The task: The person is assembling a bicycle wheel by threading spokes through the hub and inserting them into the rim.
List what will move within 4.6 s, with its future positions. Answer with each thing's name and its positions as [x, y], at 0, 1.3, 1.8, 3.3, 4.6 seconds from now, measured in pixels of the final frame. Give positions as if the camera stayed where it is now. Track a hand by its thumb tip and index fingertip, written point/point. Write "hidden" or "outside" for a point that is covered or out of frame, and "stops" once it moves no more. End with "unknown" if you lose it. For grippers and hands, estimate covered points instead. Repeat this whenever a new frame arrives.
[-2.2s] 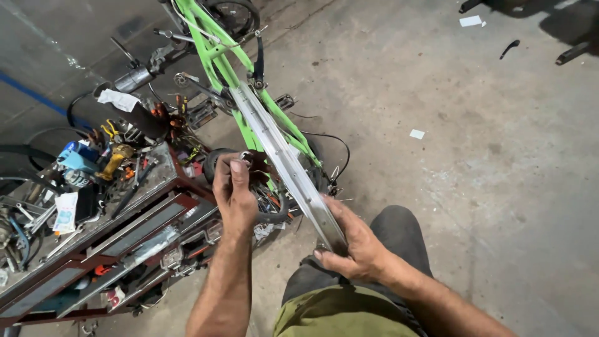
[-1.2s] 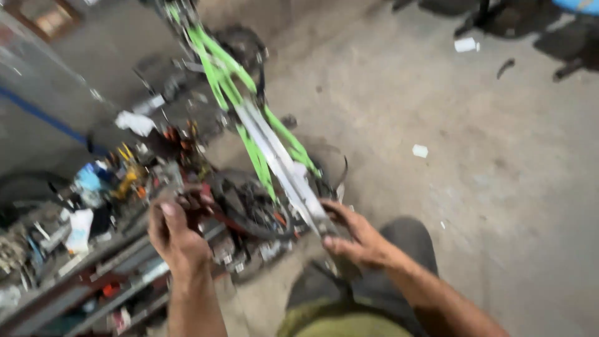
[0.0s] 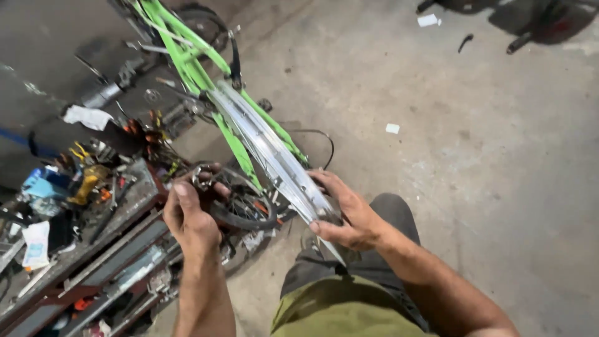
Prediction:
silver spoked bicycle wheel without tire: [281, 171] [243, 171] [255, 168] [256, 164] [267, 142]
small round metal spoke wrench: [200, 178] [241, 153] [244, 152] [262, 160] [286, 178]
left hand: [179, 183]/[211, 177] [250, 156]/[237, 152] [253, 156]/[240, 146] [271, 170]/[258, 150] [291, 183]/[300, 169]
right hand: [309, 229]/[307, 178] [277, 185]/[275, 134] [298, 182]/[297, 143] [295, 197]/[301, 128] [309, 208]/[314, 154]

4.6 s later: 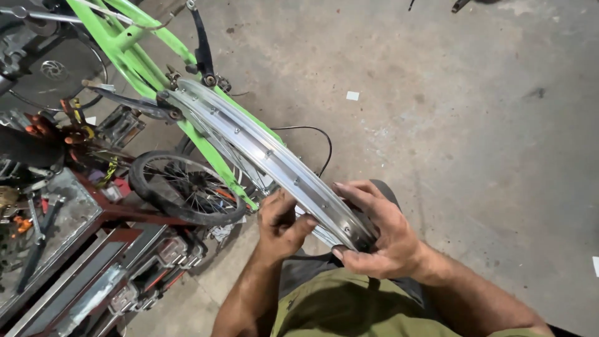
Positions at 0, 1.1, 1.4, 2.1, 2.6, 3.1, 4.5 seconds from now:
silver spoked bicycle wheel without tire: [273, 170] [285, 170] [287, 173] [301, 187] [300, 192] [266, 205] [287, 186]
small round metal spoke wrench: [300, 212] hidden hidden [323, 201] [311, 213] [296, 226] [306, 222]
left hand: [312, 219]/[314, 196] [310, 200]/[315, 206] [320, 224]/[320, 214] [330, 237]/[330, 210] [325, 225]/[316, 209] [315, 232]/[292, 210] [319, 223]/[320, 206]
right hand: [340, 250]/[341, 184] [345, 252]/[346, 184] [348, 257]/[351, 195] [354, 264]/[360, 207] [352, 268]/[355, 205] [308, 249]/[289, 189] [342, 260]/[345, 195]

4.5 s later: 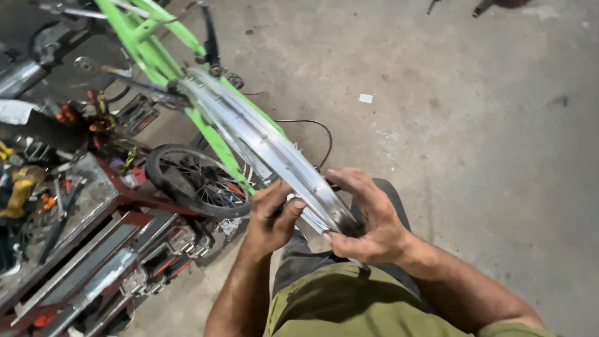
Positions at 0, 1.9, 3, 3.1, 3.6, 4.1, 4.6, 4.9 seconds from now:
silver spoked bicycle wheel without tire: [273, 161] [272, 161] [270, 153] [269, 155] [279, 162] [278, 166] [279, 168] [290, 168]
small round metal spoke wrench: [293, 199] [307, 187] [296, 192] hidden hidden hidden hidden hidden
left hand: [306, 201]/[307, 185] [315, 205]/[308, 168] [302, 199]/[314, 184] [313, 212]/[312, 184] [316, 222]/[313, 186] [303, 214]/[309, 210] [306, 210]/[315, 200] [304, 194]/[308, 196]
right hand: [323, 235]/[328, 173] [348, 225]/[363, 164] [329, 233]/[331, 166] [326, 236]/[334, 174] [332, 240]/[340, 183] [332, 242]/[333, 185] [332, 248]/[344, 192] [346, 259]/[348, 184]

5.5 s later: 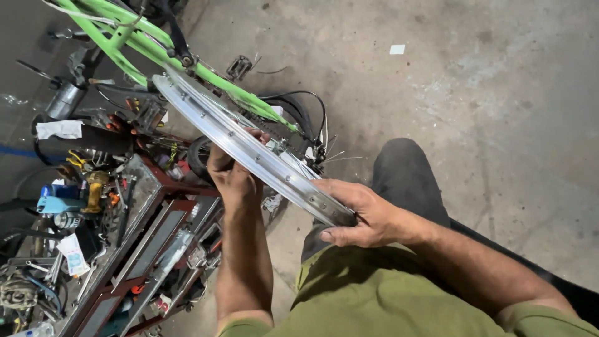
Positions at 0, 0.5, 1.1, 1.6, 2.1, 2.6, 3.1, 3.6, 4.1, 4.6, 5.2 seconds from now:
silver spoked bicycle wheel without tire: [257, 150] [255, 151] [251, 148] [231, 157] [227, 152] [226, 147] [233, 139] [232, 133] stops
small round metal spoke wrench: hidden hidden hidden hidden [242, 151] [248, 155] [259, 157] [262, 162] hidden hidden [267, 170]
left hand: [246, 160]/[234, 126] [252, 160]/[243, 138] [261, 157]/[247, 132] [295, 182]/[271, 152] [259, 159]/[229, 140] [258, 162]/[245, 143] [253, 156]/[265, 147] [268, 169]/[270, 166] [279, 179]/[280, 152] [277, 177]/[279, 151] [281, 175]/[277, 154]
right hand: [319, 236]/[301, 189] [322, 235]/[307, 196] [313, 230]/[294, 167] [288, 213]/[277, 137] [276, 192]/[269, 137] [290, 193]/[275, 116] [300, 198]/[280, 133] [303, 202]/[284, 137] [301, 204]/[289, 141] stops

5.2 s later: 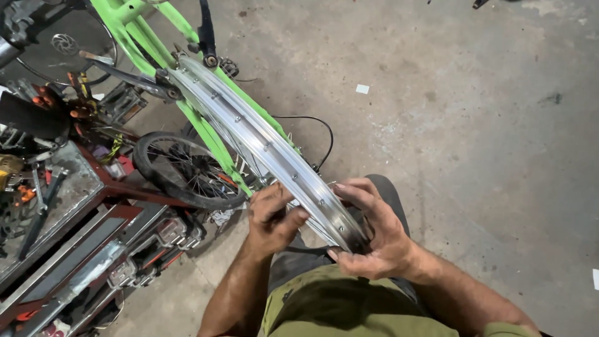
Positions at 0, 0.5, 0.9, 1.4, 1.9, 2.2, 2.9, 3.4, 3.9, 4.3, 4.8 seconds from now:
silver spoked bicycle wheel without tire: [270, 159] [271, 160] [271, 163] [273, 162] [279, 167] [283, 169] [288, 177] [291, 176] [278, 176] [276, 170] [284, 179]
left hand: [309, 212]/[308, 189] [314, 216]/[307, 186] [301, 198]/[301, 189] [309, 216]/[314, 192] [317, 228]/[316, 195] [311, 220]/[305, 204] [312, 221]/[315, 206] [315, 233]/[317, 215] [315, 235]/[323, 214] [318, 206]/[315, 212] [319, 224]/[313, 201]
right hand: [335, 250]/[341, 185] [336, 249]/[343, 185] [332, 251]/[330, 185] [337, 251]/[344, 187] [341, 257]/[346, 193] [342, 259]/[352, 200] [343, 265]/[347, 206] [344, 266]/[354, 206] [342, 274]/[347, 206] [341, 268]/[349, 206] [338, 268]/[337, 211]

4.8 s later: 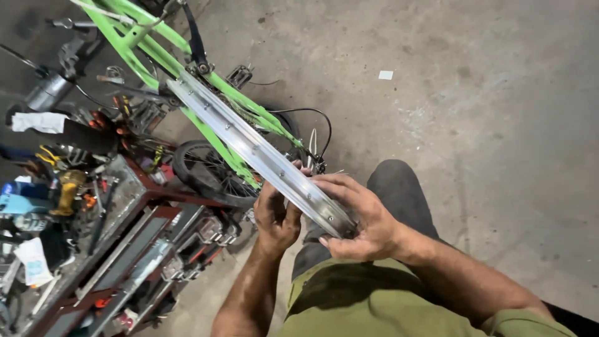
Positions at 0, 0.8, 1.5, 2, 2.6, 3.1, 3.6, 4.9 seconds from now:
silver spoked bicycle wheel without tire: [262, 157] [259, 158] [251, 157] [252, 158] [260, 157] [263, 161] [230, 171] [249, 158]
small round metal spoke wrench: hidden hidden [290, 179] [288, 185] [280, 196] [272, 206] [252, 176] [282, 172]
left hand: [300, 198]/[295, 177] [302, 201]/[296, 188] [292, 185]/[290, 171] [295, 188]/[300, 167] [307, 206]/[289, 181] [288, 218]/[270, 191] [268, 186]/[242, 166] [288, 180]/[277, 154]
right hand: [321, 239]/[315, 184] [321, 238]/[304, 183] [306, 226]/[302, 153] [302, 233]/[304, 162] [316, 235]/[313, 173] [319, 245]/[313, 188] [279, 212]/[270, 144] [314, 211]/[322, 137]

